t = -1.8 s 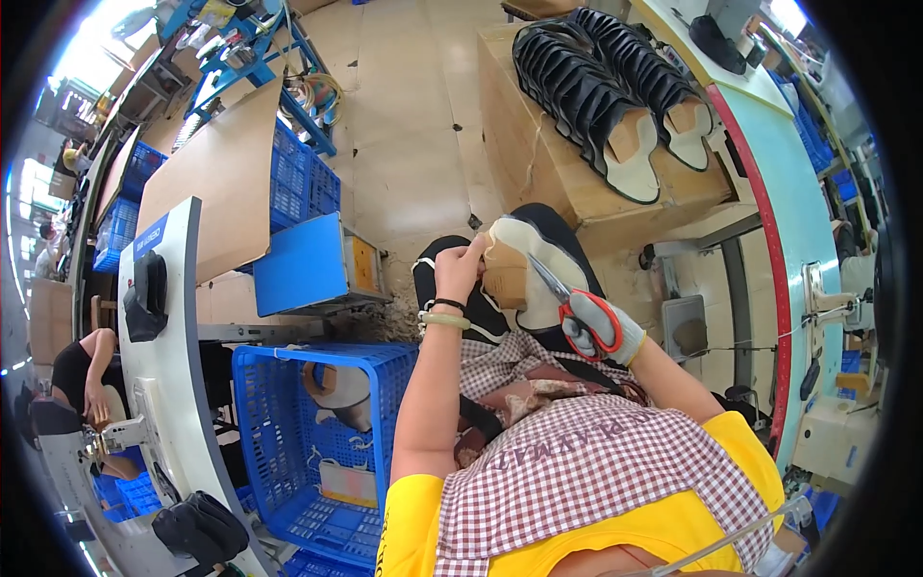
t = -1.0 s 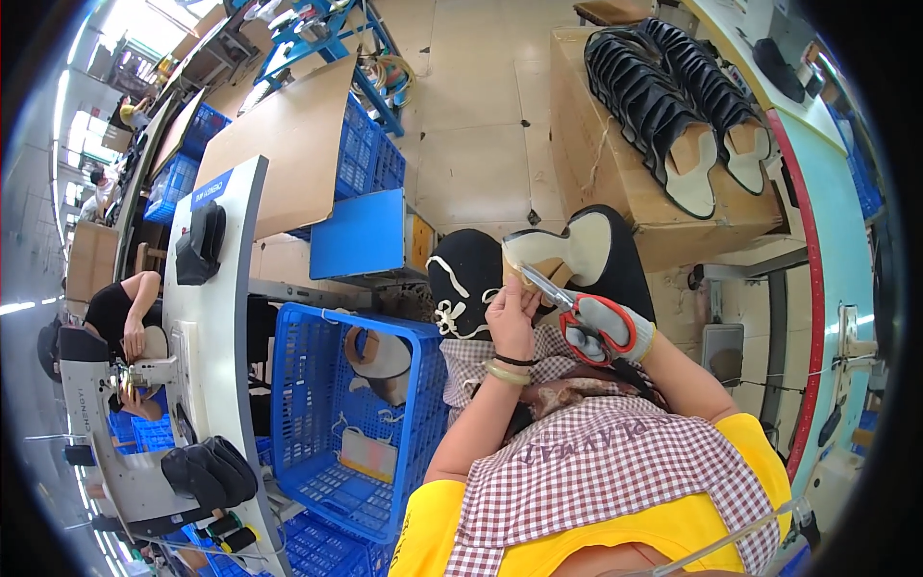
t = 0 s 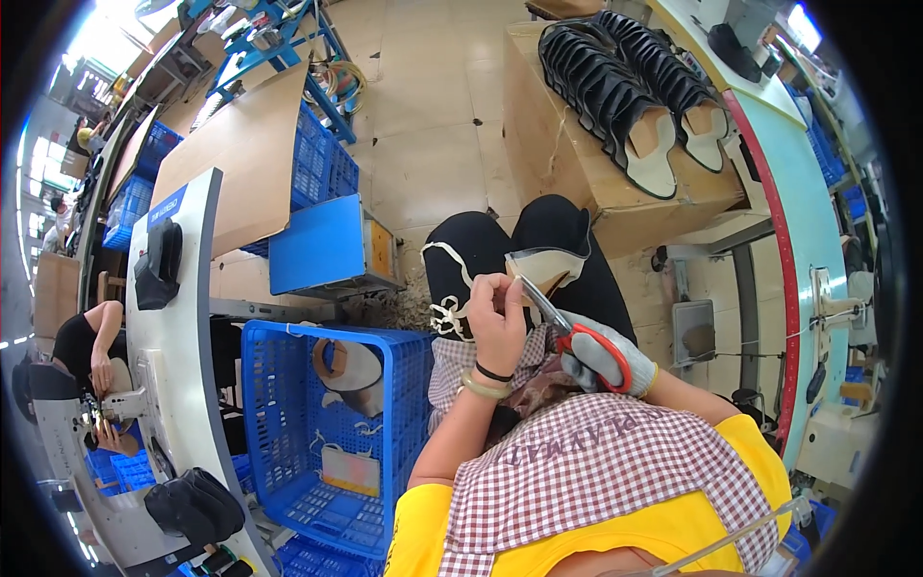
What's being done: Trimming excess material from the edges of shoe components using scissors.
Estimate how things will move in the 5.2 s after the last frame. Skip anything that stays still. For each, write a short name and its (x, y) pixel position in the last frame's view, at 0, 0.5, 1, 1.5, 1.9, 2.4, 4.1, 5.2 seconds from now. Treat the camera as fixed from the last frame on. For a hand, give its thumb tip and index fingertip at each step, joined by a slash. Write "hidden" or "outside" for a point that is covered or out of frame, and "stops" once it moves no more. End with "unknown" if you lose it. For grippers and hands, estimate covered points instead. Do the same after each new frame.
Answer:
red-handled scissors: (562, 325) (568, 321) (605, 290) (680, 246) (682, 207) (698, 233) hidden (521, 178)
black shoe upper with cream and tan lining: (545, 271) (559, 275) (576, 256) (595, 252) (595, 204) (657, 184) (651, 135) (651, 135)
black shoe upper with cream and tan lining: (346, 362) (346, 362) (346, 362) (346, 362) (346, 362) hidden (363, 353) (451, 271)
left hand: (519, 284)/(514, 287) (538, 305)/(533, 306) (446, 261)/(440, 247) (587, 301)/(605, 283) (556, 224)/(556, 196) (633, 155)/(632, 115) (343, 366)/(321, 365) (410, 327)/(366, 317)
right hand: (577, 335)/(555, 318) (583, 328)/(557, 313) (621, 297)/(594, 280) (666, 268)/(653, 230) (668, 224)/(643, 200) (674, 222)/(679, 223) (736, 164)/(721, 184) (494, 204)/(485, 166)

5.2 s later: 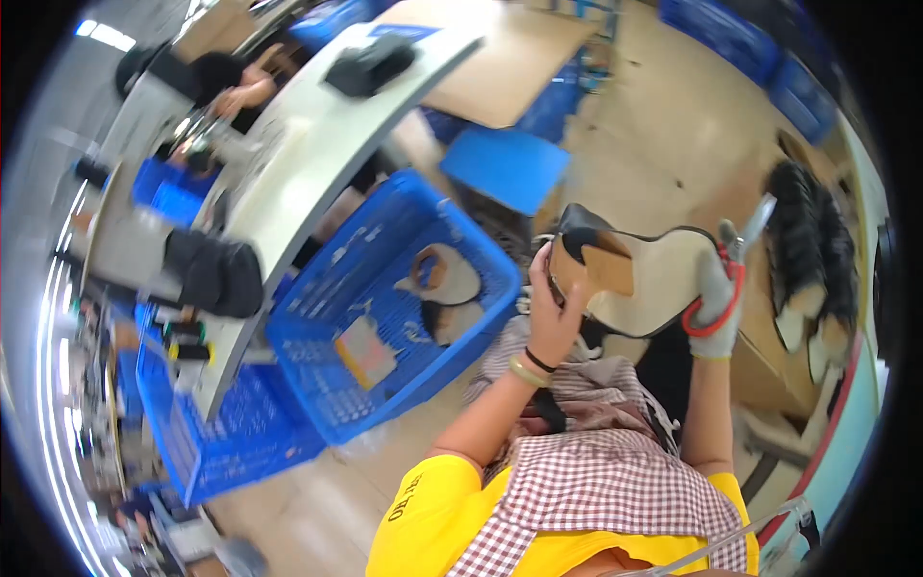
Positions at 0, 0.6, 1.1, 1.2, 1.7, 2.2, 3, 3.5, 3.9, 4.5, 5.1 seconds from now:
red-handled scissors: (734, 260) (733, 283) (738, 288) (729, 302) (689, 385) (679, 372) (668, 389) (670, 392) (672, 383) (673, 397) (677, 396)
black shoe upper with cream and tan lining: (623, 274) (672, 321) (663, 295) (656, 295) (669, 292) (666, 293) (669, 304) (675, 310) (668, 312) (653, 330) (665, 328)
left hand: (577, 283)/(551, 246) (618, 296)/(615, 293) (649, 327)/(643, 334) (652, 326)/(641, 333) (655, 323)/(661, 315) (650, 332)/(653, 330) (653, 350)/(653, 352) (660, 373)/(662, 374) (647, 393)/(644, 393) (611, 413)/(609, 408) (654, 352)/(652, 346)
right hand: (706, 259)/(718, 230) (726, 284)/(737, 277) (725, 281)/(739, 278) (716, 300)/(729, 293) (704, 394)/(682, 368) (697, 377)/(666, 359) (687, 390)/(660, 373) (690, 388)/(669, 369) (688, 384)/(673, 366) (686, 401)/(671, 383) (692, 400)/(676, 383)

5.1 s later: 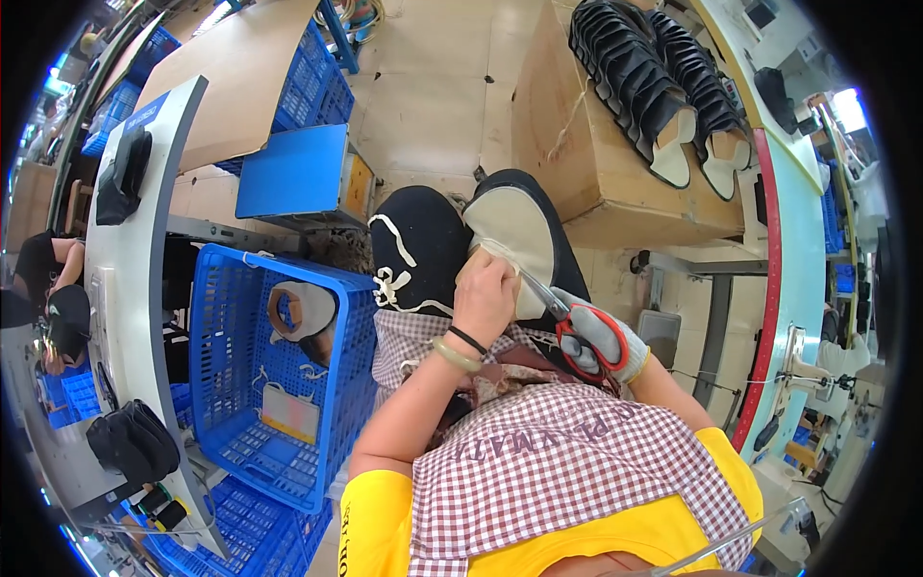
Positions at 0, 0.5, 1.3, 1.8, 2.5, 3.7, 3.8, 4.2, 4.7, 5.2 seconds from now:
red-handled scissors: (561, 312) (570, 303) (569, 280) (558, 264) (554, 289) (566, 282) (559, 288) (564, 284) (551, 282) (564, 269)
black shoe upper with cream and tan lining: (509, 248) (513, 261) (521, 256) (516, 252) (531, 250) stops
left hand: (511, 279)/(505, 276) (527, 285)/(520, 288) (543, 303)/(539, 302) (545, 314)/(544, 312) (518, 252)/(512, 240) (519, 252)/(516, 255) (516, 250)/(514, 254) (517, 250)/(515, 256) (521, 252)/(518, 255) (522, 260)/(521, 262)
right hand: (577, 311)/(554, 295) (581, 300)/(560, 288) (575, 280)/(559, 281) (554, 262)/(551, 274) (563, 295)/(547, 277) (594, 268)/(570, 289) (573, 282)/(549, 282) (598, 265)/(571, 294) (554, 285)/(547, 271) (565, 272)/(554, 272)

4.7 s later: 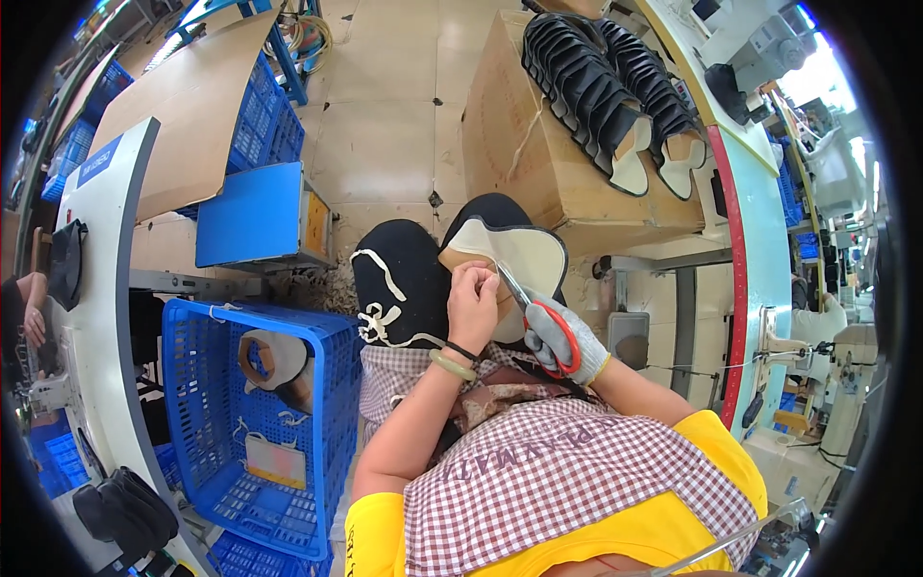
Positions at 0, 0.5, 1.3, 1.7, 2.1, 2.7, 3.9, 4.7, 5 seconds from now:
red-handled scissors: (526, 306) (539, 292) (534, 277) (535, 278) (535, 273) (534, 273) (518, 270) (476, 288) (519, 311)
black shoe upper with cream and tan lining: (505, 271) (502, 273) (502, 285) (508, 287) (510, 285) (511, 285) (500, 281) (426, 247) (473, 272)
left hand: (493, 278)/(489, 282) (495, 287)/(493, 289) (490, 268)/(486, 276) (483, 265)/(485, 274) (493, 270)/(495, 276) (486, 248)/(491, 265) (467, 260)/(471, 269) (437, 296)/(439, 313) (499, 336)/(496, 345)
right hand: (531, 309)/(520, 295) (540, 295)/(528, 296) (540, 277)/(543, 293) (538, 283)/(543, 297) (534, 272)/(536, 288) (532, 268)/(526, 276) (517, 264)/(522, 287) (506, 277)/(459, 283) (546, 302)/(502, 308)

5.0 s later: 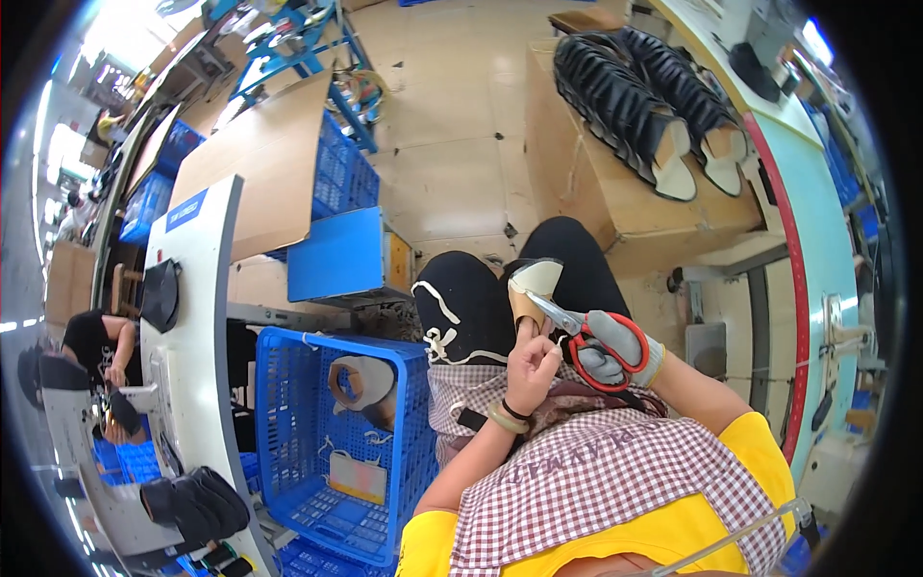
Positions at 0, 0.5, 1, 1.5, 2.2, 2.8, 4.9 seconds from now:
red-handled scissors: (573, 325) (588, 343) (587, 341) (600, 343) (606, 333) (634, 323) (685, 176)
black shoe upper with cream and tan lining: (531, 293) (543, 306) (540, 301) (555, 303) (573, 314) (567, 308) (683, 159)
left hand: (558, 349)/(555, 358) (535, 331)/(525, 328) (532, 314)/(530, 303) (554, 329)/(553, 323) (525, 331)/(524, 344) (569, 359)/(572, 346) (371, 432)/(362, 437)
right hand: (594, 314)/(559, 323) (604, 340)/(572, 341) (604, 330)/(572, 339) (617, 333)/(592, 358) (620, 326)/(607, 355) (624, 345)/(620, 309) (687, 173)/(694, 171)

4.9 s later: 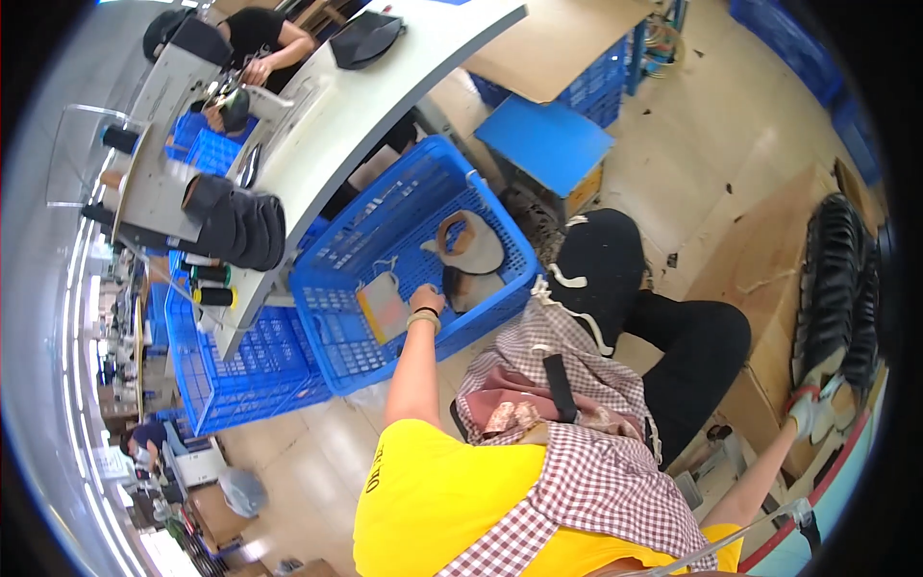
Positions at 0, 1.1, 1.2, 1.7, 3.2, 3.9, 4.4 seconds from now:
red-handled scissors: (810, 389) (807, 435) (808, 458) (810, 421) (743, 347) (757, 277) (744, 382)
black shoe upper with cream and tan lining: (822, 378) (795, 408) (802, 411) (807, 384) (816, 384) stops
black shoe upper with cream and tan lining: (469, 241) (426, 254) (406, 253) (559, 233) (671, 343) (689, 330) (688, 308)
left hand: (445, 292)/(434, 288) (440, 277)/(443, 275) (430, 275)/(433, 270) (534, 252)/(537, 238) (662, 284)/(672, 301) (651, 373)/(658, 361) (671, 351)/(663, 331)
right hand: (814, 389)/(817, 394) (819, 443)/(817, 450) (812, 445)/(815, 447) (808, 429)/(810, 431) (726, 340)/(745, 327) (746, 279)/(758, 281) (733, 380)/(748, 364)

